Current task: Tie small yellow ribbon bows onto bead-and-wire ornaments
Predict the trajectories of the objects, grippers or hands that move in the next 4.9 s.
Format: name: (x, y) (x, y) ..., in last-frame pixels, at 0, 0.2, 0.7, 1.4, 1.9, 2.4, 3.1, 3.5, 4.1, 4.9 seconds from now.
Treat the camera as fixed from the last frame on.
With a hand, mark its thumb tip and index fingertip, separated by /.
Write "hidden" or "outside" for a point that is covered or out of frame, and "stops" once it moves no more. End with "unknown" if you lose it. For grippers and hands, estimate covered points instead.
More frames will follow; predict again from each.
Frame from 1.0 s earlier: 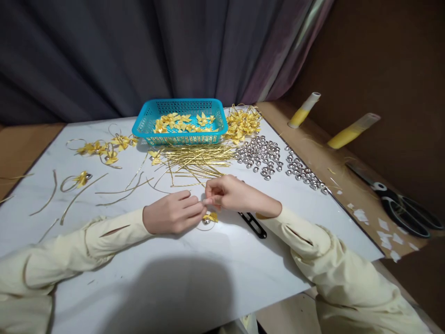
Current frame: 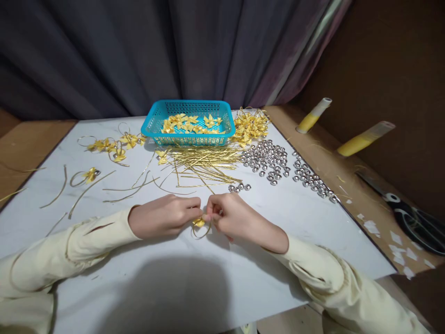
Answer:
yellow ribbon bow ornament with gold wire loop and silver bead: (200, 224) (201, 225) (199, 241) (200, 222) (200, 220) (208, 232) (210, 222) (212, 221) (208, 248) (202, 255)
left hand: (190, 215)/(197, 222) (183, 213)/(194, 222) (196, 234)/(189, 241) (200, 235)/(191, 240) (203, 231)/(188, 234) (192, 222)/(190, 229) (204, 250)/(213, 274) (207, 256)/(217, 265) (210, 223)/(224, 234) (195, 250)/(190, 255)
right hand: (211, 219)/(211, 222) (205, 222)/(210, 223) (207, 240)/(204, 239) (215, 236)/(203, 242) (218, 235)/(207, 243) (211, 222)/(211, 229) (203, 216)/(213, 217) (210, 205)/(214, 208) (222, 228)/(218, 229) (214, 253)/(203, 260)

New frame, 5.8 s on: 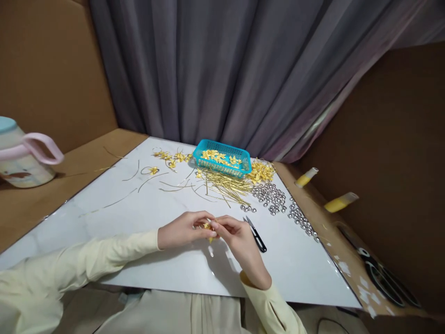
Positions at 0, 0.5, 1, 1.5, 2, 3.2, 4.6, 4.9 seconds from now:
yellow ribbon bow ornament with gold wire loop and silver bead: (209, 230) (205, 234) (201, 241) (206, 249) (203, 248) (210, 246) hidden (207, 257)
left hand: (217, 234)/(217, 229) (207, 236)/(211, 221) (207, 241)/(203, 231) (206, 244)/(206, 246) (204, 240)/(204, 242) (205, 242)/(211, 240) (207, 246)/(209, 258) (205, 246)/(206, 261)
right hand: (211, 222)/(208, 228) (217, 221)/(218, 231) (210, 227)/(211, 238) (210, 231)/(209, 242) (210, 231)/(208, 240) (214, 231)/(211, 239) (221, 240)/(217, 245) (216, 243)/(209, 249)

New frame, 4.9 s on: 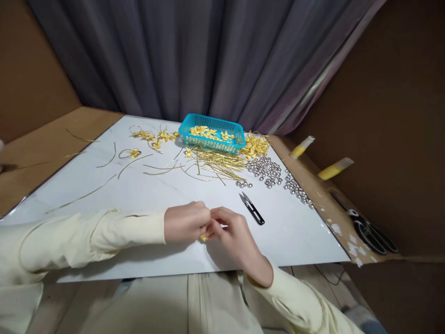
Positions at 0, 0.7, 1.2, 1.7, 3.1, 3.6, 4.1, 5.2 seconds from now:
left hand: (201, 227)/(203, 242) (204, 231)/(203, 235) (209, 229)/(195, 231) (208, 229)/(196, 232) (208, 231)/(198, 236) (207, 233)/(204, 236) (208, 234)/(202, 239) (206, 232)/(199, 238)
right hand: (213, 222)/(206, 229) (211, 235)/(199, 232) (209, 236)/(196, 228) (206, 242)/(197, 224) (211, 242)/(198, 226) (212, 235)/(202, 231) (209, 235)/(200, 230) (210, 237)/(197, 234)

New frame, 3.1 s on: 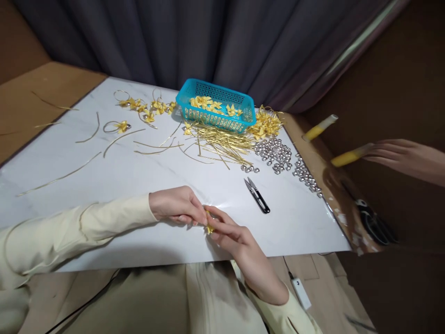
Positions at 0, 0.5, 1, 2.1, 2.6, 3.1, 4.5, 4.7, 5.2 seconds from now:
left hand: (208, 223)/(197, 227) (208, 225)/(204, 226) (209, 226)/(201, 229) (207, 223)/(198, 229) (206, 222)/(199, 229) (201, 220)/(199, 229) stops
right hand: (212, 234)/(197, 218) (213, 228)/(202, 222) (210, 226)/(200, 221) (211, 229)/(196, 225) (212, 229)/(196, 224) (215, 219)/(203, 217) (213, 218)/(203, 225) stops

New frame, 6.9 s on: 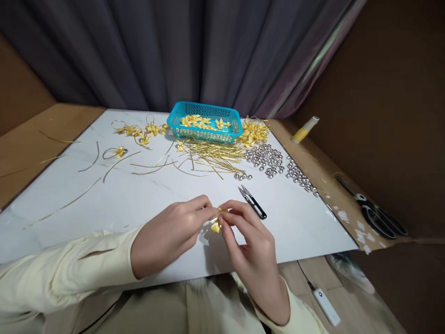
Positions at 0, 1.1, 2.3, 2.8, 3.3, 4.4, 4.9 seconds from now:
yellow ribbon bow ornament with gold wire loop and silver bead: (216, 224) (220, 218) (233, 206) (230, 213) (232, 212) (231, 217) (231, 213)
left hand: (201, 219)/(220, 225) (217, 206)/(220, 213) (228, 203)/(234, 211) (234, 202)/(236, 201) (226, 195)/(231, 199) (238, 208)/(231, 203) (238, 208)/(242, 209)
right hand: (228, 222)/(215, 219) (234, 223)/(222, 214) (244, 213)/(236, 205) (239, 207)/(238, 205) (244, 210)/(239, 209) (243, 214)/(233, 210) (247, 214)/(239, 204)

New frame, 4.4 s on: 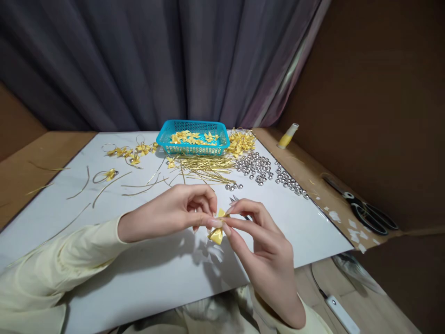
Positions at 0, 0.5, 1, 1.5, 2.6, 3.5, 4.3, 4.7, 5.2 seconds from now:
yellow ribbon bow ornament with gold wire loop and silver bead: (217, 231) (217, 227) (218, 221) (223, 218) (222, 217) (205, 222) (196, 231) (194, 237) (194, 231)
left hand: (223, 222)/(216, 217) (223, 222)/(228, 222) (227, 212)/(233, 208) (227, 213)/(230, 220) (220, 206)/(224, 208) (201, 214)/(198, 229) (197, 223)/(187, 234) (188, 230)/(183, 239) (189, 234)/(198, 232)
right hand: (229, 226)/(217, 224) (233, 227)/(222, 218) (239, 226)/(227, 213) (241, 225)/(231, 211) (233, 217)/(225, 204) (200, 225)/(199, 217) (217, 225)/(200, 206) (206, 218)/(201, 227) (202, 218)/(197, 227)

